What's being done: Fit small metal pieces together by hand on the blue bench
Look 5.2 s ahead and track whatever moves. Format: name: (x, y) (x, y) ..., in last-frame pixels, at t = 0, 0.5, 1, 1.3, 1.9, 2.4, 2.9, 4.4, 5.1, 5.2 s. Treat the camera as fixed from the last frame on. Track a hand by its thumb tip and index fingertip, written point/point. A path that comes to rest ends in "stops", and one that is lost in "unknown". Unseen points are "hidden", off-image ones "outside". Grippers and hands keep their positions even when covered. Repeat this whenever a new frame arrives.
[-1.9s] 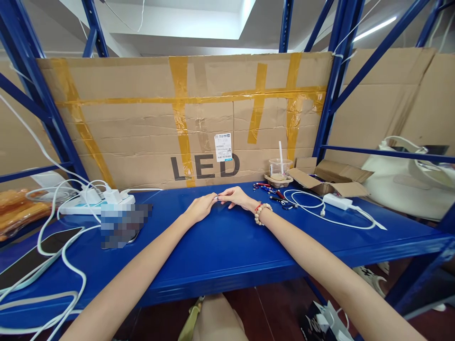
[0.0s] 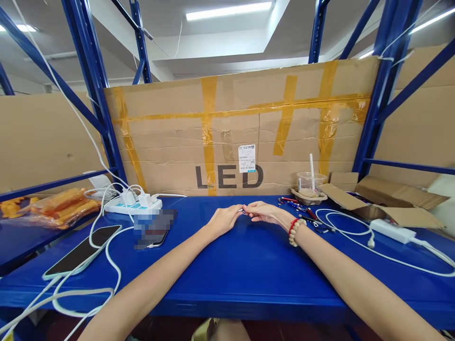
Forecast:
left hand: (242, 213)/(246, 209) (238, 208)/(240, 207) (241, 211)/(242, 216) (239, 213)/(243, 216) (241, 215)/(242, 217) (241, 216)/(246, 212) (233, 207)/(236, 207) (237, 201)/(236, 207) (238, 206)/(238, 211) (239, 207)/(239, 213)
right hand: (242, 208)/(245, 212) (236, 204)/(239, 205) (240, 211)/(240, 209) (240, 210)/(244, 212) (240, 213)/(246, 213) (238, 214)/(246, 216) (243, 215)/(244, 214) (239, 206)/(239, 210) (237, 214)/(235, 216) (238, 215)/(237, 219)

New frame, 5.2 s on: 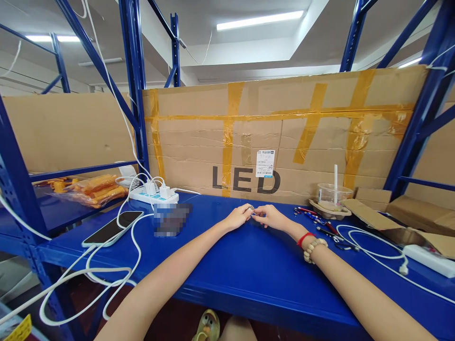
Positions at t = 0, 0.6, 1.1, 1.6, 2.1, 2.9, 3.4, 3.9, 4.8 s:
small metal keychain clip: (255, 213) (255, 214) (261, 202) (256, 200) (252, 202) (255, 208) (261, 217) stops
right hand: (253, 217)/(251, 221) (251, 215)/(252, 217) (261, 203)/(260, 208) (256, 203)/(254, 204) (254, 205)/(251, 203) (256, 209)/(250, 204) (258, 213)/(257, 212) (257, 212)/(258, 213) (259, 211)/(255, 219)

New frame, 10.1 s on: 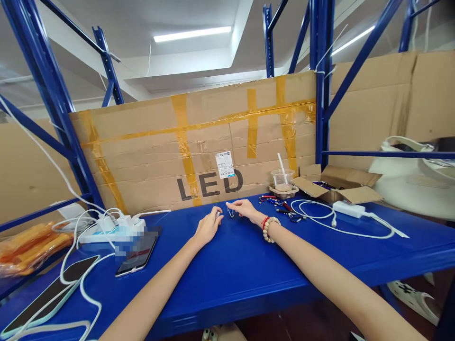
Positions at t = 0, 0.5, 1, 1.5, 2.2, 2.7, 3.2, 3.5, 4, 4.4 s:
right hand: (226, 204)/(229, 209) (226, 219)/(223, 217) (226, 223)/(226, 220) (223, 208)/(225, 212) (224, 211)/(222, 208) (223, 211)/(221, 209) (225, 215)/(224, 214) (224, 215)/(226, 218) (221, 212)/(223, 214) (218, 212)/(218, 220)

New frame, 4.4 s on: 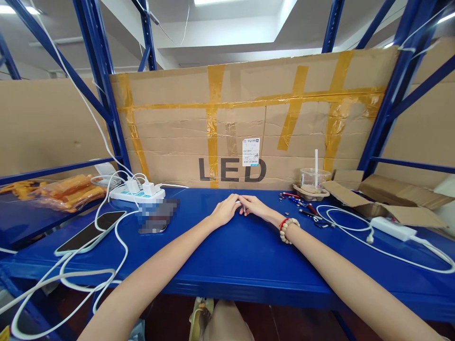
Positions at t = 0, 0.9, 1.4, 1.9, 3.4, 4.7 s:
left hand: (240, 202)/(241, 202) (239, 197)/(239, 196) (238, 195)/(236, 206) stops
right hand: (237, 197)/(235, 204) (238, 197)/(238, 208) (245, 188)/(239, 201) (248, 186)/(237, 198) (235, 200)/(238, 213) (244, 193)/(237, 199)

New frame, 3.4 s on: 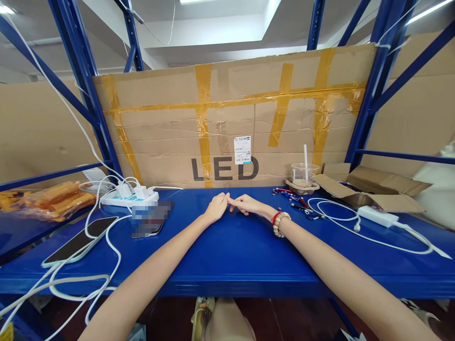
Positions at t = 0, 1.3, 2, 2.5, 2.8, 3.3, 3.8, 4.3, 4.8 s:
small pink metal flashlight tube: (228, 200) hidden (228, 193) (232, 195) (233, 195) (241, 224) stops
right hand: (228, 199)/(232, 211) (238, 191)/(230, 197) (235, 198)/(230, 193) (234, 192)/(231, 197) (235, 191)/(233, 196) (237, 202)/(234, 203) (237, 206)/(236, 207) stops

